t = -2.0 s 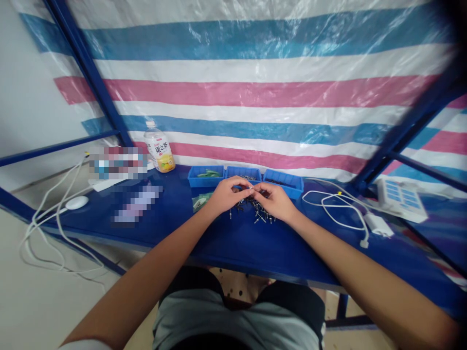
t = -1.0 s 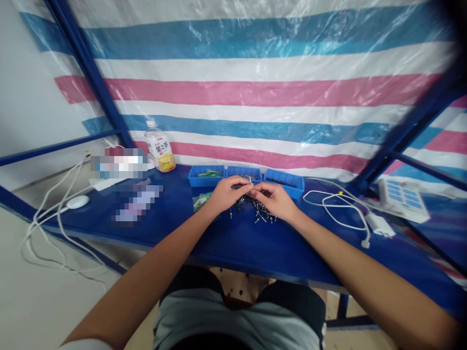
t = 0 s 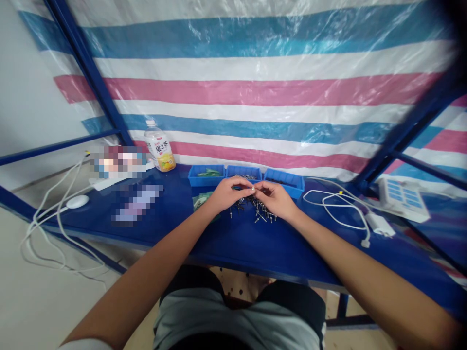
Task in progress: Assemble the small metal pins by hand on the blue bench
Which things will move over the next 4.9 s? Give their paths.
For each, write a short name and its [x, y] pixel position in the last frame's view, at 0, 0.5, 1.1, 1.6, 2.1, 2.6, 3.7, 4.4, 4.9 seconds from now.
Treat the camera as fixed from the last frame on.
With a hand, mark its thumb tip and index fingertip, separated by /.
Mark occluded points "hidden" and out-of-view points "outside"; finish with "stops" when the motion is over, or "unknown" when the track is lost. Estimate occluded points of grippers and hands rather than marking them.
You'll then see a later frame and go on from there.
small metal pin: [253, 188] [254, 188] [254, 187] [254, 190] [256, 189] [254, 191] [258, 176] hidden hidden
left hand: [255, 191]/[254, 189] [253, 191]/[252, 188] [254, 191]/[253, 187] [255, 192]/[256, 189] [254, 190]/[255, 187] [254, 193]/[254, 181] [249, 188]/[250, 183] stops
right hand: [253, 191]/[251, 192] [250, 194]/[250, 195] [250, 194]/[251, 197] [252, 193]/[250, 193] [252, 192]/[252, 197] [253, 198]/[257, 203] [259, 181]/[258, 186] [253, 198]/[251, 196] [257, 199]/[251, 199]

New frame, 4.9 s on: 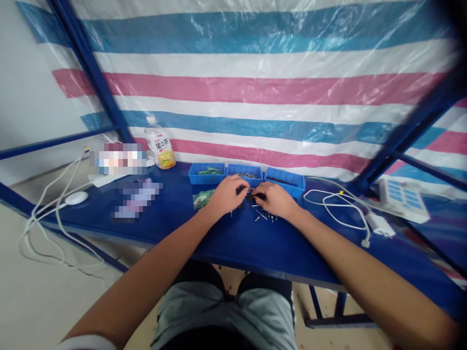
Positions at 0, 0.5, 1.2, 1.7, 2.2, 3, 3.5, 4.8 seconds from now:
left hand: [247, 189]/[251, 190] [248, 189]/[251, 191] [251, 190]/[254, 185] [249, 189]/[253, 188] [251, 187]/[254, 179] [250, 186]/[247, 166] [251, 187]/[249, 167] [254, 186]/[255, 182]
right hand: [257, 198]/[250, 197] [259, 196]/[252, 192] [256, 187]/[255, 185] [253, 190]/[255, 189] [257, 188]/[253, 184] [254, 188]/[253, 183] [256, 186]/[255, 187] [254, 188]/[251, 192]

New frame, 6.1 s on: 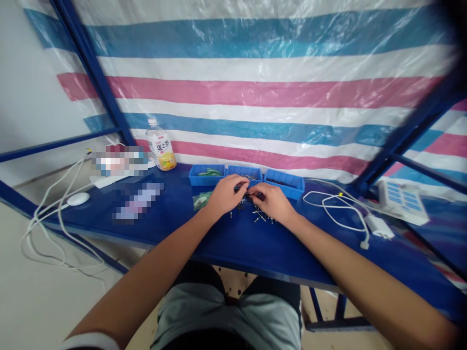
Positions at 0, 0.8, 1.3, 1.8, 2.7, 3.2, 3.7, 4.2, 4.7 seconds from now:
right hand: [254, 197]/[248, 195] [254, 192]/[254, 181] [252, 192]/[253, 192] [255, 192]/[255, 191] [255, 191]/[255, 188] [253, 192]/[252, 189] [253, 190]/[253, 189] [250, 194]/[249, 194] [252, 192]/[252, 195]

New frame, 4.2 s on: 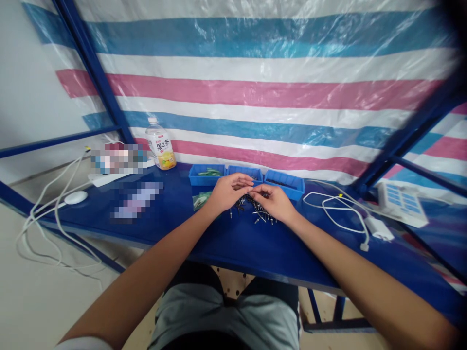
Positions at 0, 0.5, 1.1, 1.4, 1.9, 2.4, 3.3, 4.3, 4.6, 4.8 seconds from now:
left hand: [252, 189]/[252, 181] [255, 189]/[255, 187] [253, 187]/[254, 185] [247, 180]/[247, 180] [247, 180]/[248, 180] [249, 182]/[249, 182] [249, 183]/[250, 184] [252, 186]/[253, 185] [253, 188]/[255, 183] [255, 191]/[257, 184]
right hand: [250, 194]/[249, 195] [253, 192]/[252, 195] [252, 191]/[251, 191] [257, 184]/[253, 187] [254, 195]/[255, 195] [254, 200]/[248, 200] [254, 206]/[249, 207] [257, 190]/[253, 187] stops

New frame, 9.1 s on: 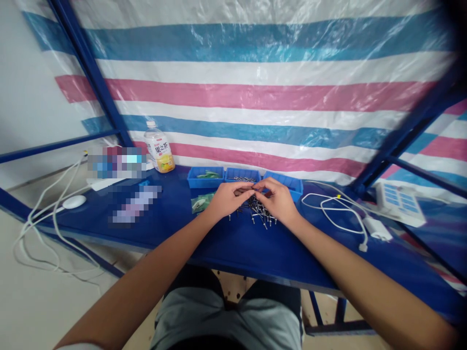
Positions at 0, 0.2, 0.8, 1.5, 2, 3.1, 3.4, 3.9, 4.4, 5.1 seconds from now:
small metal pin: [254, 190] [252, 190] [249, 193] [252, 189] [252, 188] [253, 189] [254, 190] [265, 182] hidden hidden
left hand: [254, 193]/[255, 186] [252, 192]/[252, 186] [251, 196]/[246, 186] [250, 189]/[254, 186] [252, 190]/[250, 184] [253, 192]/[254, 186] [254, 193]/[255, 190] [247, 182]/[248, 180] stops
right hand: [256, 192]/[253, 190] [254, 193]/[250, 190] [253, 193]/[252, 193] [256, 190]/[253, 189] [255, 194]/[251, 189] [253, 193]/[251, 192] [253, 194]/[251, 192] [268, 177]/[267, 182] [256, 189]/[258, 193] [255, 202]/[249, 203]

